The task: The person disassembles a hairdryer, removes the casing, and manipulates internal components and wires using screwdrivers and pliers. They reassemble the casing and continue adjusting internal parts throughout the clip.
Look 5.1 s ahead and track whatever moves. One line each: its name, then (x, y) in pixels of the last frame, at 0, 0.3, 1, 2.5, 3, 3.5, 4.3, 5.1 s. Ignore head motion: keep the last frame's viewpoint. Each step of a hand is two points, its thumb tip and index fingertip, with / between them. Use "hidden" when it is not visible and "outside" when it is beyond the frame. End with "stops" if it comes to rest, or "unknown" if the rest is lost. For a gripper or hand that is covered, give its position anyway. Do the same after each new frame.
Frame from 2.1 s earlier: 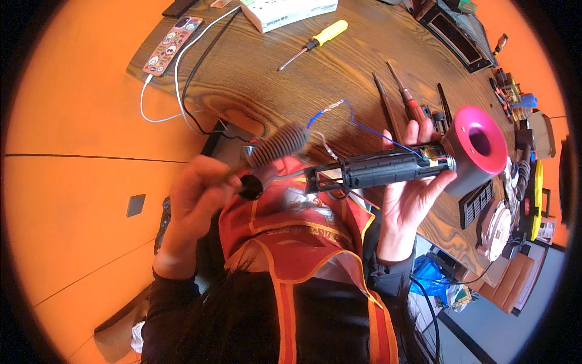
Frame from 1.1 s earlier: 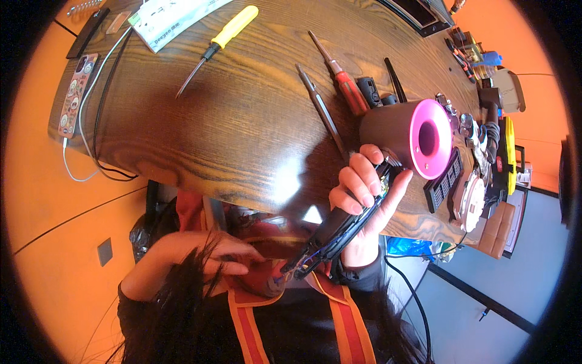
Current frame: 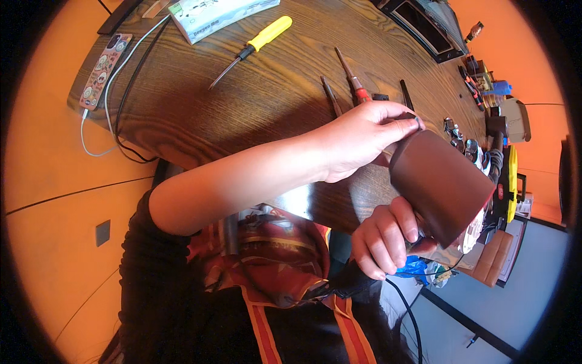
grey and pink hair dryer: (426, 207) (421, 204) (438, 228) (438, 213) (426, 191) (382, 161) (374, 161) (235, 108)
curved grey plastic piece: (407, 118) (386, 110) (328, 34) (324, 33) (317, 39) stops
red-handled screwdriver: (356, 86) (356, 86) (340, 58) (341, 53) stops
power cord with ribbed grey sleeve: (286, 300) (286, 300) (286, 300) (286, 300) (305, 290) (286, 279) (276, 280) hidden
left hand: (414, 120)/(425, 130) (381, 94)/(397, 110) (312, 13)/(324, 22) (308, 23)/(293, 12) (343, 220)/(347, 216) (317, 220)/(315, 210) (332, 230)/(353, 227) (309, 174)/(312, 159)
right hand: (442, 245)/(416, 239) (430, 249)/(403, 237) (437, 266)/(422, 266) (447, 248)/(428, 250) (455, 214)/(418, 202) (438, 159)/(355, 140) (408, 164)/(333, 140) (290, 246)/(319, 226)

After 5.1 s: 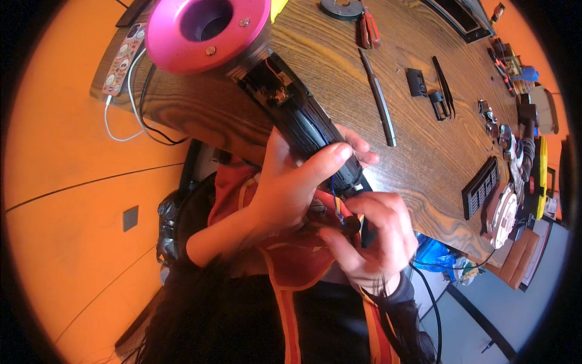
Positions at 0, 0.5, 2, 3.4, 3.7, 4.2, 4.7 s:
grey and pink hair dryer: (262, 77) (267, 83) (269, 87) (276, 74) (280, 71) (275, 73) (277, 75)
left hand: (343, 146)/(346, 131) (340, 141)/(333, 123) (353, 183)/(331, 128) (351, 144)/(364, 116) (349, 140)/(356, 93) (349, 152)/(355, 98) (355, 165)/(348, 97)
right hand: (322, 226)/(354, 204) (351, 194)/(367, 192) (367, 204)/(381, 198) (387, 195)/(395, 170) (382, 191)/(400, 163) (387, 208)/(383, 188) (387, 185)/(397, 159)

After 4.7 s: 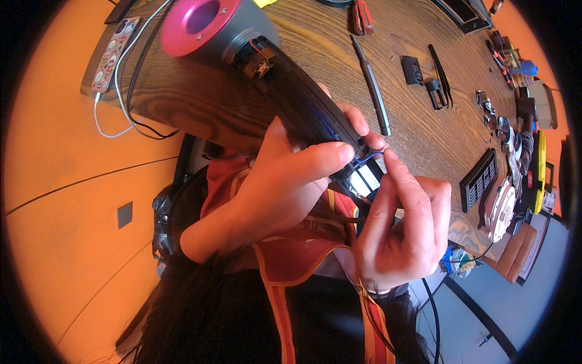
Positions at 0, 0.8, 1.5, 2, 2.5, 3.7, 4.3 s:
grey and pink hair dryer: (260, 62) (237, 65) (289, 68) (279, 66) (273, 69) (281, 73) (268, 70)
left hand: (345, 155)/(338, 84) (314, 217)/(331, 76) (357, 185)/(357, 129) (352, 177)/(348, 114) (360, 178)/(352, 102) (357, 198)/(349, 122) (338, 213)/(360, 133)
right hand: (381, 177)/(392, 149) (394, 203)/(392, 180) (361, 197)/(355, 159) (360, 181)/(343, 156) (371, 192)/(391, 187) (362, 185)/(378, 175) (366, 204)/(337, 177)

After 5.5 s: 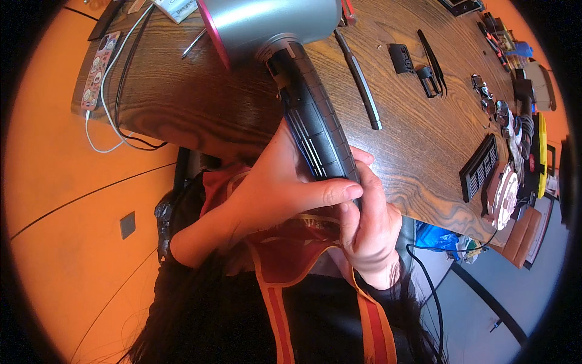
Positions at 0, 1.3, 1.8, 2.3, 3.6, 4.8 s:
left hand: (353, 185)/(338, 120) (351, 175)/(336, 123) (352, 165)/(338, 115) (349, 156)/(342, 119) (355, 163)/(356, 127) (353, 160)/(352, 125)
right hand: (331, 198)/(360, 155) (352, 205)/(361, 155) (342, 221)/(372, 211) (343, 209)/(358, 195) (362, 199)/(359, 188) (359, 200)/(370, 193)

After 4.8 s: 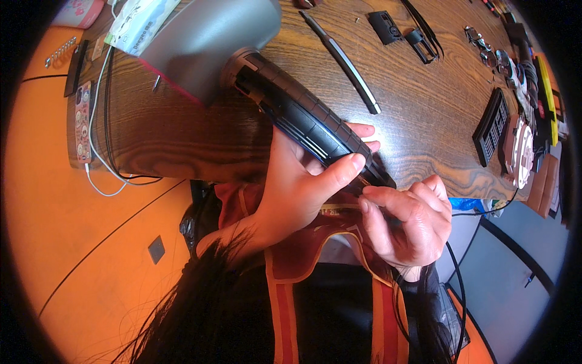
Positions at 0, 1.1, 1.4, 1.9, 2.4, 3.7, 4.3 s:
grey and pink hair dryer: (253, 75) (256, 71) (259, 71) (264, 70) (265, 70) (277, 65) (276, 67)
left hand: (354, 155)/(346, 115) (351, 152)/(355, 113) (337, 166)/(353, 111) (358, 171)/(343, 97) (349, 156)/(344, 92) (362, 174)/(348, 107) (358, 180)/(348, 107)
right hand: (369, 195)/(377, 190) (376, 182)/(369, 163) (376, 178)/(376, 169) (386, 176)/(396, 174) (390, 173)/(402, 169) (387, 178)/(397, 172) (382, 181)/(392, 171)

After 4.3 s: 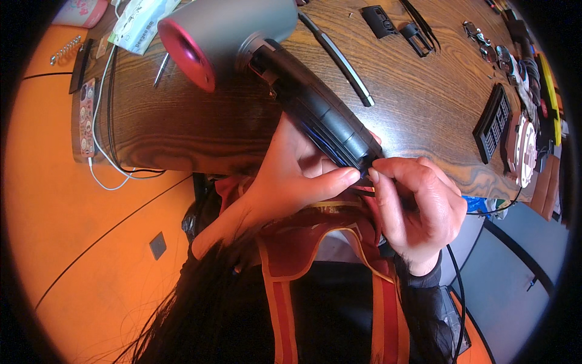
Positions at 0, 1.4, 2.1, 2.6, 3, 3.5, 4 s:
grey and pink hair dryer: (268, 62) (261, 64) (251, 72) (245, 72) (239, 82) (255, 72) (250, 72)
left hand: (351, 173)/(341, 100) (347, 170)/(343, 108) (350, 175)/(340, 111) (352, 174)/(340, 115) (353, 175)/(338, 111) (350, 175)/(336, 106) (352, 183)/(338, 118)
right hand: (375, 173)/(385, 163) (369, 169)/(383, 170) (374, 185)/(390, 187) (378, 176)/(391, 173) (367, 177)/(380, 169) (369, 170)/(389, 154) (378, 171)/(395, 157)

